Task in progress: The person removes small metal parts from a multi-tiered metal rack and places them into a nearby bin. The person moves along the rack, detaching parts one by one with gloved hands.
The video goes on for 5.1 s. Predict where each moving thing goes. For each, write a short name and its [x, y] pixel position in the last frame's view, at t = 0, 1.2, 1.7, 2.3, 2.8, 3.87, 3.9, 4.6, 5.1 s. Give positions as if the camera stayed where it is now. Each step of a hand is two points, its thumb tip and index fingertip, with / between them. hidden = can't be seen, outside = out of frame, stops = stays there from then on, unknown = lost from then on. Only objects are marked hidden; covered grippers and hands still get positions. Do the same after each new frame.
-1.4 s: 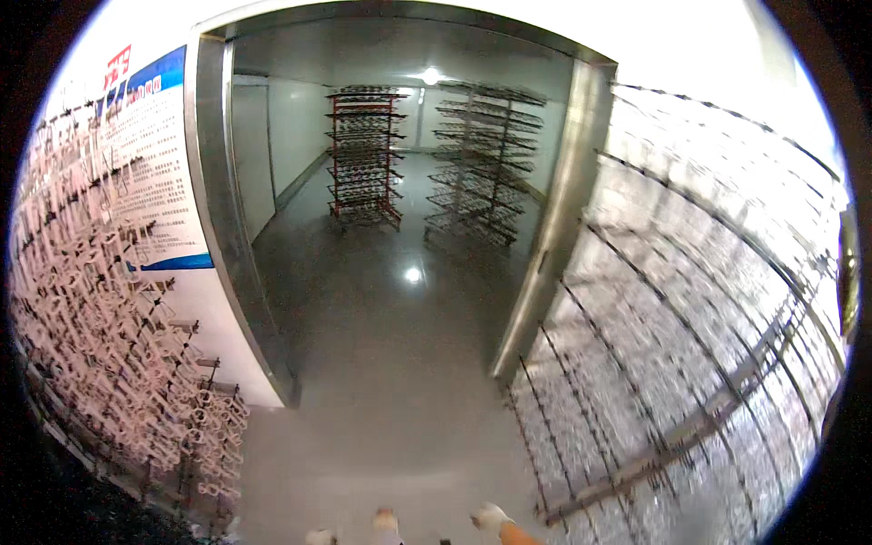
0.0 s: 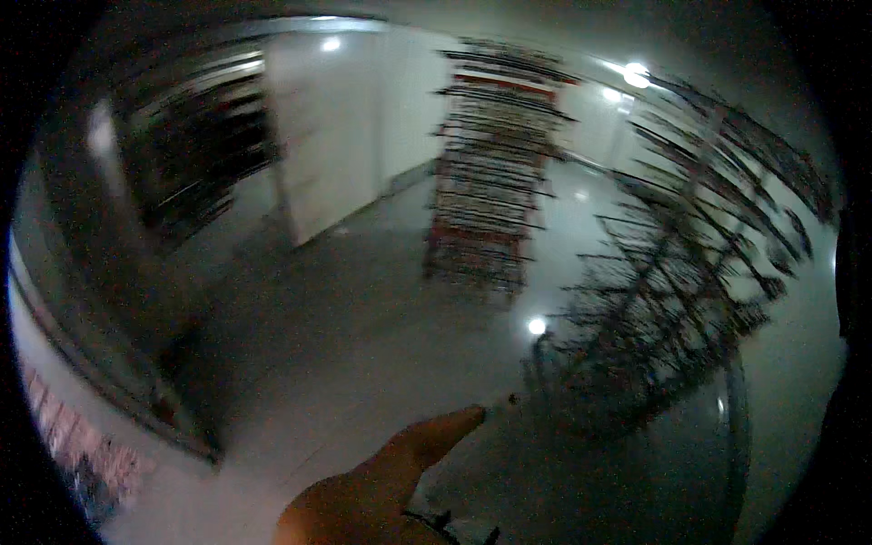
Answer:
multi-tiered metal rack of brown eyeglass frames: [668, 266] [677, 262] [657, 288] [633, 272] [630, 289] [632, 304] [642, 300] [683, 420] [702, 518]
left hand: [555, 433]/[555, 422] [705, 307]/[699, 302] [627, 287]/[630, 276] [599, 285]/[590, 263] [595, 286]/[589, 272] [686, 450]/[678, 462] [689, 455]/[682, 467] unknown
right hand: [546, 510]/[545, 509] [646, 472]/[644, 475] [696, 435]/[698, 431] [747, 325]/[753, 310] [745, 322]/[752, 314] [758, 371]/[765, 358] [763, 374]/[769, 362] [788, 465]/[795, 456] unknown

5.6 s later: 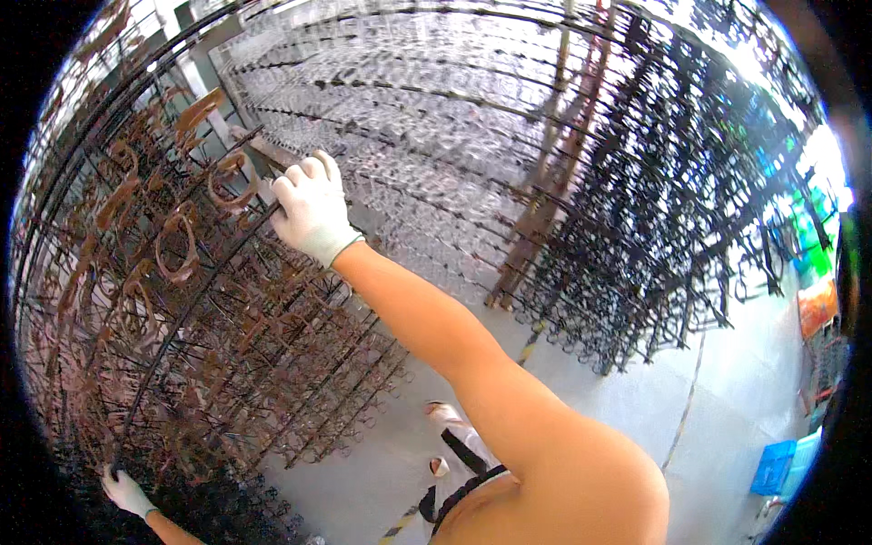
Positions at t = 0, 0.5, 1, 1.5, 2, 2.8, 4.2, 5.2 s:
multi-tiered metal rack of brown eyeglass frames: [204, 300] [298, 434] outside hidden hidden hidden hidden [810, 217]
left hand: [114, 473]/[104, 466] outside unknown
right hand: [278, 211]/[278, 194] [496, 357]/[505, 328] [733, 435]/[755, 427] [724, 409]/[743, 391] [648, 464]/[631, 434] unknown

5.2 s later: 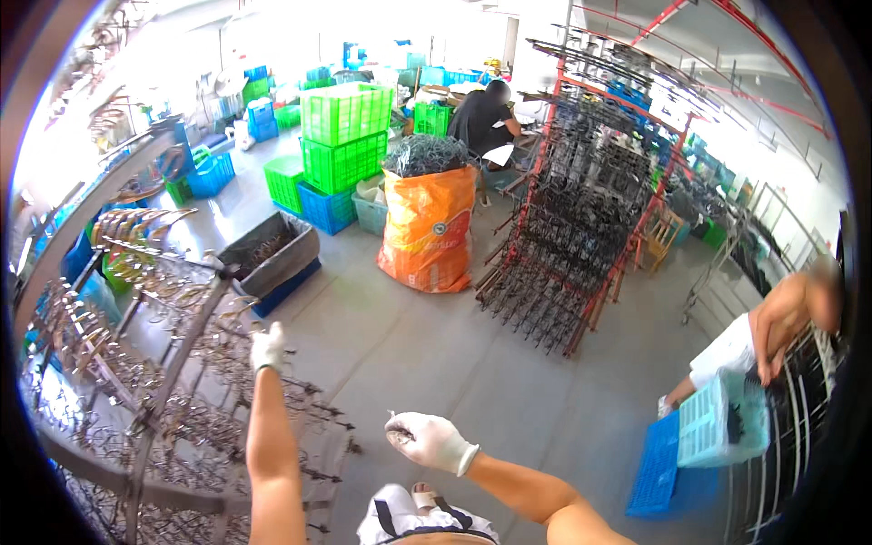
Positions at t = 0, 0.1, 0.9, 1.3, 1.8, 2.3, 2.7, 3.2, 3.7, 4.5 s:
multi-tiered metal rack of brown eyeglass frames: [157, 395] [171, 365] [148, 354] [135, 344] [134, 355] [142, 360] [140, 333] [143, 323] stops
left hand: [286, 325]/[265, 332] [281, 326]/[260, 331] [240, 383]/[239, 395] [263, 403]/[268, 412] [278, 387]/[276, 384] [281, 397]/[285, 396] [275, 380]/[270, 389] [238, 346]/[232, 353] [236, 353]/[230, 355] [232, 349]/[231, 355]
right hand: [394, 441]/[391, 434] [399, 406]/[396, 403] [314, 280]/[317, 287] [210, 272]/[204, 277] [159, 282]/[154, 283] [153, 285]/[146, 286] [156, 260]/[147, 260] [167, 254]/[156, 243] [179, 239]/[172, 231] [185, 241]/[177, 232]

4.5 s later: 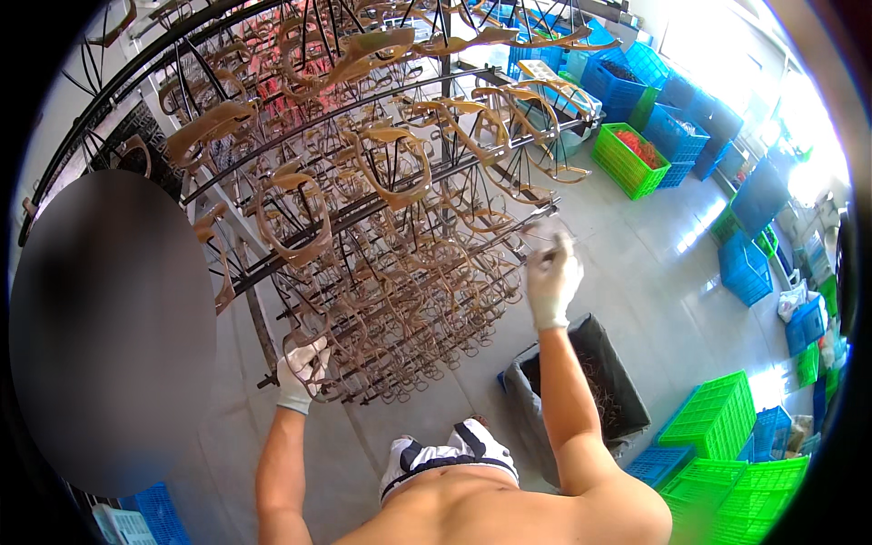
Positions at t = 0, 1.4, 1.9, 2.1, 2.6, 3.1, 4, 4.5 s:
bunch of brown eyeglass frames: [541, 241] [404, 331] [352, 346] [342, 353] [341, 346] [387, 372] hidden hidden
brown eyeglass frame: [307, 362] [307, 362] [307, 362] [307, 362] [307, 362] [307, 362] [302, 353] [353, 360]
left hand: [315, 345]/[318, 342] [330, 348]/[332, 344] [336, 349]/[333, 342] [333, 353]/[330, 344] [310, 351]/[314, 338] [328, 345]/[325, 334] [341, 355]/[336, 351] [337, 346]/[324, 347]
right hand: [527, 260]/[542, 239] [401, 350]/[420, 310] [361, 367]/[362, 329] [348, 370]/[349, 331] [342, 370]/[347, 332] [407, 396]/[408, 362] [304, 395]/[300, 362] [355, 377]/[352, 366]

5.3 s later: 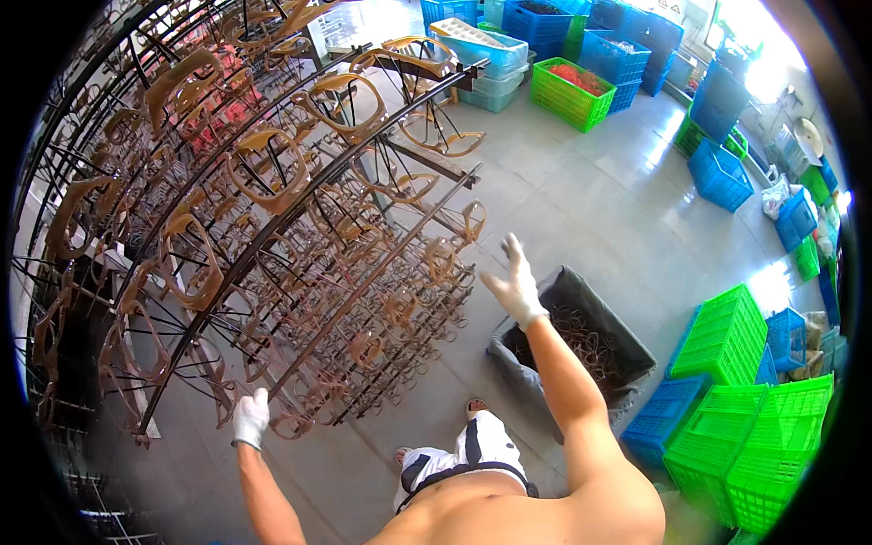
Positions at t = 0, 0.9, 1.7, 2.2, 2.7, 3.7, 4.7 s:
bunch of brown eyeglass frames: hidden [446, 204] [415, 248] [371, 301] [333, 343] hidden hidden
small bunch of brown eyeglass frames: hidden hidden hidden hidden hidden [306, 377] [421, 403]
left hand: [262, 387]/[261, 408] [258, 383]/[261, 400] [264, 380]/[267, 399] [262, 378]/[269, 398] [263, 378]/[268, 397] [272, 384]/[271, 398] [270, 373]/[279, 393]
right hand: [488, 276]/[514, 238] [449, 225]/[470, 186] [427, 261]/[445, 228] [382, 314]/[399, 275] [337, 365]/[353, 324] [317, 407]/[315, 374] [423, 413]/[429, 385]

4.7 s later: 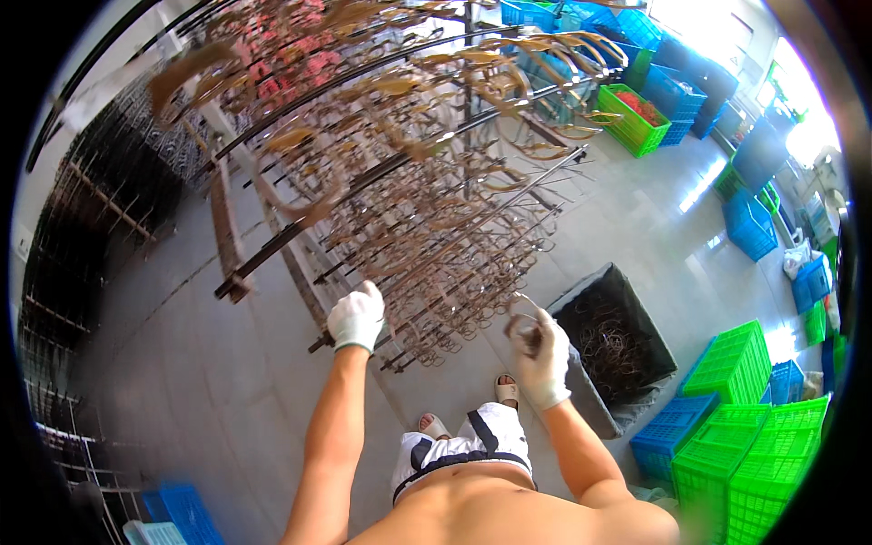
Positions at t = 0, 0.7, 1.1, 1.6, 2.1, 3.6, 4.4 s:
bunch of brown eyeglass frames: hidden hidden [599, 63] [558, 71] [546, 72] [657, 283] hidden
black metal hanger rod: [395, 161] [403, 148] [412, 147] [403, 152] [409, 150] [430, 154] [425, 157]
left hand: [365, 281]/[361, 310] [333, 224]/[321, 195] [338, 206]/[321, 193] [342, 205]/[322, 196] [350, 195]/[338, 188] [371, 190]/[365, 180] [375, 172]/[369, 180]
right hand: [523, 340]/[537, 310] [600, 39]/[614, 26] [603, 71]/[613, 47] [567, 79]/[578, 56] [543, 98]/[557, 67] [656, 277]/[680, 259] [404, 176]/[420, 113]

